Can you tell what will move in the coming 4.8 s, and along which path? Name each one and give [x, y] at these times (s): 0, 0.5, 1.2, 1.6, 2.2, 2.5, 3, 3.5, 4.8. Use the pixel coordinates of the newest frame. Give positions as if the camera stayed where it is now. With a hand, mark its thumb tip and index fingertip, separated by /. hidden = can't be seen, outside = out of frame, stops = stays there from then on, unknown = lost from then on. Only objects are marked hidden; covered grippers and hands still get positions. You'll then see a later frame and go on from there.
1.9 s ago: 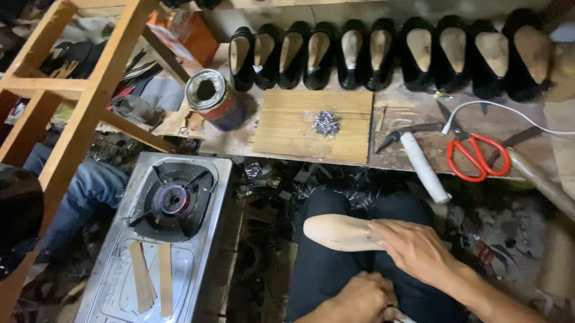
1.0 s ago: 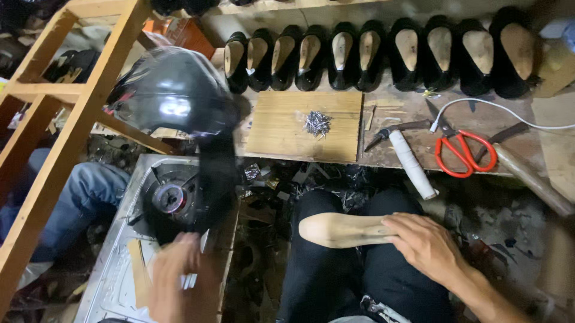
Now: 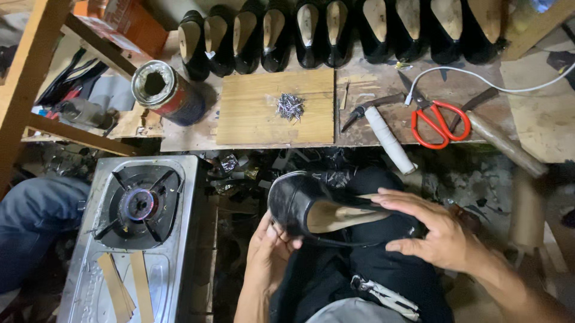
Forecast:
black leather shoe upper: [319, 211] [323, 224] [319, 217] [317, 217] [319, 213] [317, 211] [315, 212] stops
left hand: [276, 226]/[279, 207] [282, 230]/[288, 226] [281, 217]/[281, 220] [283, 212]/[282, 214] [140, 211]/[112, 206] [81, 212]/[56, 207] [81, 262]/[62, 251] [274, 260]/[278, 264] [285, 208]/[283, 212]
right hand: [392, 250]/[385, 203] [392, 224]/[383, 195] [389, 218]/[382, 195] [391, 217]/[384, 197] [390, 217]/[384, 197] [386, 216]/[381, 196] [387, 215]/[384, 193] [389, 216]/[384, 194] [393, 219]/[386, 201]

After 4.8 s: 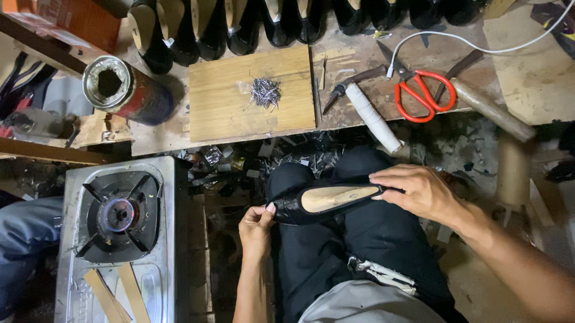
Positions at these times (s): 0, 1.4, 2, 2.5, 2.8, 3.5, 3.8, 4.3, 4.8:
wooden shoe last: [335, 197] [337, 237] [328, 225] [333, 232] [347, 238] [355, 243] [363, 244] [373, 253] [379, 254]
black leather shoe upper: [307, 204] [334, 237] [328, 225] [331, 232] [345, 236] [354, 239] [360, 238] [371, 249] [380, 248]
lasting pliers with white-wrapped handles: [382, 274] [382, 274] [373, 272] [404, 254] [398, 239] [387, 233] [400, 249] [422, 258] [421, 249]
left hand: [274, 199]/[273, 203] [329, 219]/[327, 197] [312, 193]/[311, 183] [319, 204]/[315, 191] [340, 215]/[332, 198] [352, 226]/[345, 206] [358, 235]/[351, 210] [383, 251]/[373, 223] [389, 255]/[382, 228]
right hand: [384, 198]/[375, 180] [339, 223]/[333, 203] [376, 279]/[383, 258] [425, 255]/[413, 229] [409, 254]/[414, 263] [400, 258]/[381, 239] [404, 250]/[401, 256] [424, 257]/[433, 264] [428, 253]/[436, 259]

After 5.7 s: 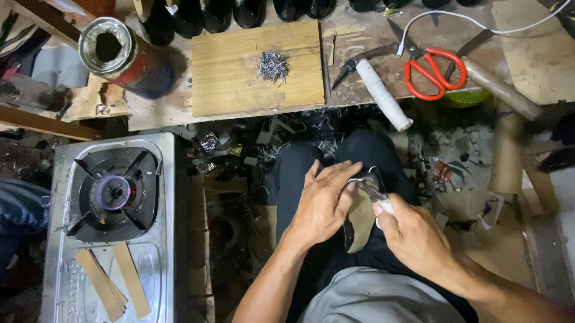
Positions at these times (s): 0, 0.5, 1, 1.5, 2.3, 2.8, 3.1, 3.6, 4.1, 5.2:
wooden shoe last: [360, 215] [362, 220] [356, 226] [352, 220] [349, 217] [351, 197] [364, 176] [349, 186] [344, 203] [362, 278]
black leather shoe upper: [355, 214] [357, 218] [354, 224] [350, 219] [347, 215] [349, 201] [352, 182] [340, 189] [334, 204] [358, 248]
lasting pliers with white-wrapped handles: [379, 199] [391, 209] [398, 227] [381, 214] [383, 225] [421, 284] stops
left hand: [349, 189]/[357, 166] [349, 190]/[358, 176] [341, 193]/[345, 177] [332, 202]/[339, 168] [334, 197]/[332, 166] [311, 166]/[301, 132] [302, 167]/[318, 147] [307, 178]/[310, 162] [305, 186]/[307, 171] [324, 239]/[329, 242]
right hand: [378, 208]/[383, 207] [384, 216]/[390, 213] [379, 221]/[382, 228] [364, 207]/[375, 209] [377, 233]/[386, 232] [411, 225]/[386, 217] [393, 218]/[406, 193] [390, 224]/[398, 194] [386, 250]/[394, 222] [397, 244]/[393, 242]

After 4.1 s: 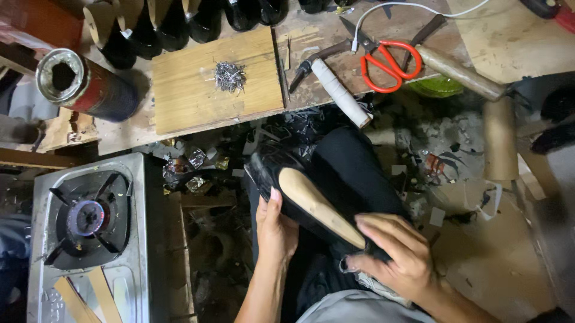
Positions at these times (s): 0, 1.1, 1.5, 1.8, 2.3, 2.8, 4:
wooden shoe last: [314, 206] [343, 283] [338, 280] [338, 214] [315, 180] [315, 186] [320, 181]
black leather shoe upper: [304, 208] [337, 252] [333, 247] [331, 214] [316, 182] [315, 188] [320, 183]
lasting pliers with white-wrapped handles: [373, 283] [373, 283] [373, 283] [369, 278] [385, 245] [371, 182] [382, 165]
left hand: [276, 193]/[280, 177] [301, 246]/[307, 248] [287, 235]/[363, 243] [318, 225]/[314, 202] [347, 194]/[329, 173] [355, 195]/[337, 178] [352, 194]/[337, 178]
right hand: [357, 252]/[363, 221] [376, 244]/[373, 243] [364, 238]/[356, 235] [363, 259]/[367, 240] [379, 254]/[375, 236] [374, 186]/[372, 187] [376, 173]/[376, 177]

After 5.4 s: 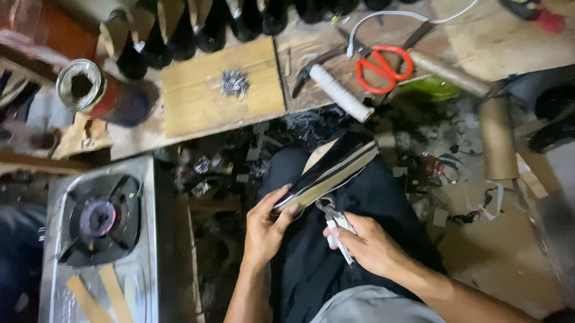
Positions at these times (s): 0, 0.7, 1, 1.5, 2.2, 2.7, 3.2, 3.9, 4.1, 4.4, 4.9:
wooden shoe last: [328, 172] [335, 178] [326, 167] [325, 165] [325, 165] [326, 163] [325, 165] [355, 185] [356, 177] [328, 197] [331, 204]
black leather shoe upper: [331, 167] [349, 186] [334, 169] [336, 166] [332, 164] [329, 160] [320, 160] [360, 193] [352, 197] [315, 190] [317, 193]
lasting pliers with white-wrapped handles: [335, 224] [352, 240] [328, 213] [328, 213] [332, 201] [325, 197] [322, 197] [399, 151] [422, 171] [371, 248] [372, 255]
left hand: [296, 206]/[289, 186] [313, 229]/[315, 214] [296, 210]/[293, 194] [301, 209]/[300, 188] [301, 197]/[297, 178] [305, 187]/[298, 179] [294, 199]/[288, 173] [298, 224]/[302, 194] [289, 194]/[275, 161] [295, 179]/[299, 169] [300, 184]/[301, 172]
right hand: [338, 230]/[331, 231] [356, 249]/[349, 224] [327, 219]/[328, 207] [339, 222]/[341, 216] [334, 208]/[331, 196] [338, 210]/[338, 199] [322, 206]/[332, 204] [407, 155]/[391, 162] [391, 198]/[395, 176] [357, 235]/[370, 218] [357, 240]/[371, 225]

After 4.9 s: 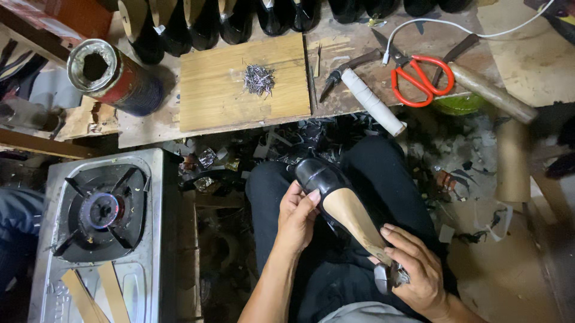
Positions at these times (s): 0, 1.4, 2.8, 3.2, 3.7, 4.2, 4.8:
wooden shoe last: [349, 217] [375, 240] stops
black leather shoe upper: [334, 205] [371, 221] [372, 224] [368, 226] [368, 230] stops
lasting pliers with white-wrapped handles: [388, 276] [388, 200] [392, 195] [392, 198] [392, 199] [390, 202] [386, 208]
left hand: [316, 192]/[317, 180] [381, 214]/[366, 178] [374, 203]/[367, 178] [369, 195]/[368, 178] stops
right hand: [373, 258]/[391, 245] [419, 223]/[389, 194] [420, 208]/[391, 185] [416, 213]/[387, 184] [417, 217]/[392, 184] [412, 222]/[396, 188] [396, 230]/[390, 191]

